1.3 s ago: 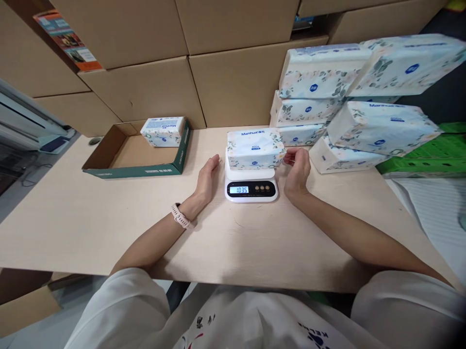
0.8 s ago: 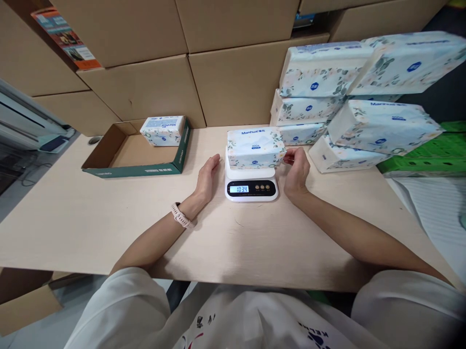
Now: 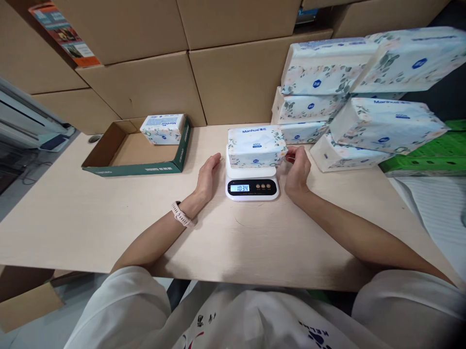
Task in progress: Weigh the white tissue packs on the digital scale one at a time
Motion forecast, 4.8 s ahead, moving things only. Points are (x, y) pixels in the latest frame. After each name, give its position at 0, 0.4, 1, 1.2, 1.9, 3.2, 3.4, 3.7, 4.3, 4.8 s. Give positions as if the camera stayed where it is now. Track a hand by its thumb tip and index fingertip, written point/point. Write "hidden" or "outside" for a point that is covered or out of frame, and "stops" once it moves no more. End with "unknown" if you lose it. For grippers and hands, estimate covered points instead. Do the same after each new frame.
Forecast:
white floral tissue pack: (257, 146) (253, 146) (253, 146) (253, 146) (253, 146) (162, 114) (160, 133) (159, 145) stops
white floral tissue pack: (387, 125) (387, 125) (387, 125) (387, 125) (387, 125) (387, 125) (387, 125) (387, 125) (387, 125) (359, 116)
left hand: (214, 156)/(222, 155) (214, 155)/(223, 154) (214, 155)/(224, 155) (214, 155)/(223, 154) (212, 153)/(221, 152) (135, 109)/(140, 107) unknown
right hand: (303, 144)/(282, 154) (298, 146)/(279, 154) (299, 147)/(284, 153) (299, 147)/(284, 153) (296, 146)/(284, 145) (210, 137)/(203, 113) (234, 133)/(232, 124) (265, 137)/(261, 129) outside unknown

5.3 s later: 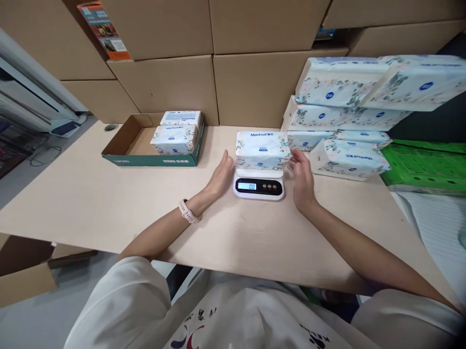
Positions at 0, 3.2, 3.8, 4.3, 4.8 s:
white floral tissue pack: (263, 150) hidden (138, 133) stops
white floral tissue pack: (349, 159) (349, 159) (349, 159) (302, 153) (267, 148)
right hand: (295, 160)/(291, 148) (127, 180)/(133, 156) (367, 135)/(345, 123) unknown

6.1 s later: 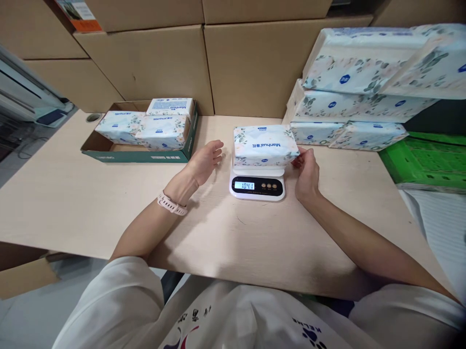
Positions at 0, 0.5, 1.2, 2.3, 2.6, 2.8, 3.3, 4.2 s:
white floral tissue pack: (266, 146) (266, 146) (266, 146) (266, 145) (253, 137) (231, 115) (58, 112) (123, 133)
right hand: (312, 144)/(287, 145) (310, 144)/(286, 146) (310, 144)/(287, 146) (304, 150)/(288, 147) (283, 154)/(275, 140) (260, 146)/(256, 114) (296, 152)/(303, 114) (402, 172)/(423, 163)

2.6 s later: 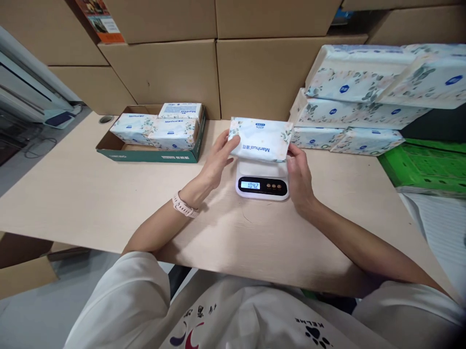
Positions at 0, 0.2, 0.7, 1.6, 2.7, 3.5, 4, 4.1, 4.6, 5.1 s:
white floral tissue pack: (260, 139) (240, 118) (81, 113) (135, 133) (134, 134) (129, 140) stops
right hand: (288, 155)/(280, 143) (270, 145)/(264, 117) (301, 151)/(308, 118) (401, 176)/(420, 167) (375, 161)/(373, 151) (372, 168)/(368, 158) (368, 169)/(364, 162) (367, 169)/(364, 163) (365, 164)/(365, 153) (384, 105)/(379, 94)

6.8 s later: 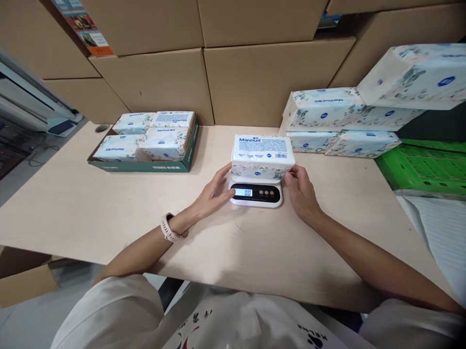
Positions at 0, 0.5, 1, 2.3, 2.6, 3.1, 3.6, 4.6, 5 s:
white floral tissue pack: (262, 157) (261, 158) (262, 156) (262, 156) (262, 156) (226, 131) (200, 122) (154, 108) (154, 108)
white floral tissue pack: (323, 110) (323, 110) (323, 110) (323, 110) (323, 110) (323, 110) (323, 110) (312, 111) (263, 150)
left hand: (237, 190)/(237, 163) (235, 189)/(235, 163) (227, 179)/(228, 164) (227, 179)/(227, 167) unknown
right hand: (284, 172)/(283, 169) (282, 174)/(281, 169) (290, 169)/(286, 166) (295, 166)/(288, 164) (292, 168)/(284, 157) (250, 183)/(249, 145) (305, 155)/(299, 143) (344, 121)/(336, 115) (291, 160)/(287, 149)

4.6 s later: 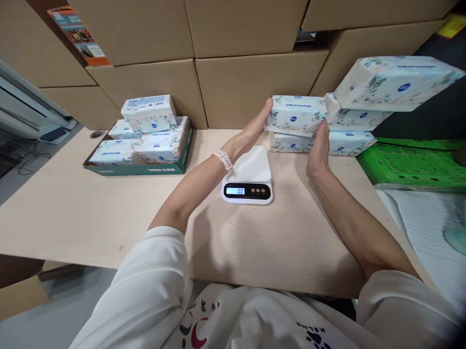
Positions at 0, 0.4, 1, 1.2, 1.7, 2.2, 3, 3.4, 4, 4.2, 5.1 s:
white floral tissue pack: (296, 114) (252, 151) (251, 153) (250, 154) (250, 154) (250, 154) (250, 154) (250, 154) (250, 154) (250, 155) (157, 132)
left hand: (271, 100)/(281, 106) (225, 154)/(233, 141) (215, 167)/(218, 166) (213, 169)/(214, 168) (213, 171)/(214, 169) (213, 169)/(214, 169) (209, 162)/(212, 167) (206, 165)/(212, 169) (210, 163)/(220, 163) (221, 157)/(232, 159) (128, 136)/(122, 127)
right hand: (324, 123)/(320, 118) (279, 159)/(275, 149) (286, 159)/(276, 162) (287, 157)/(278, 161) (289, 157)/(279, 160) (290, 155)/(277, 158) (294, 151)/(277, 155) (291, 155)/(275, 157) (293, 158)/(277, 158) (282, 160)/(269, 156) (188, 139)/(192, 133)

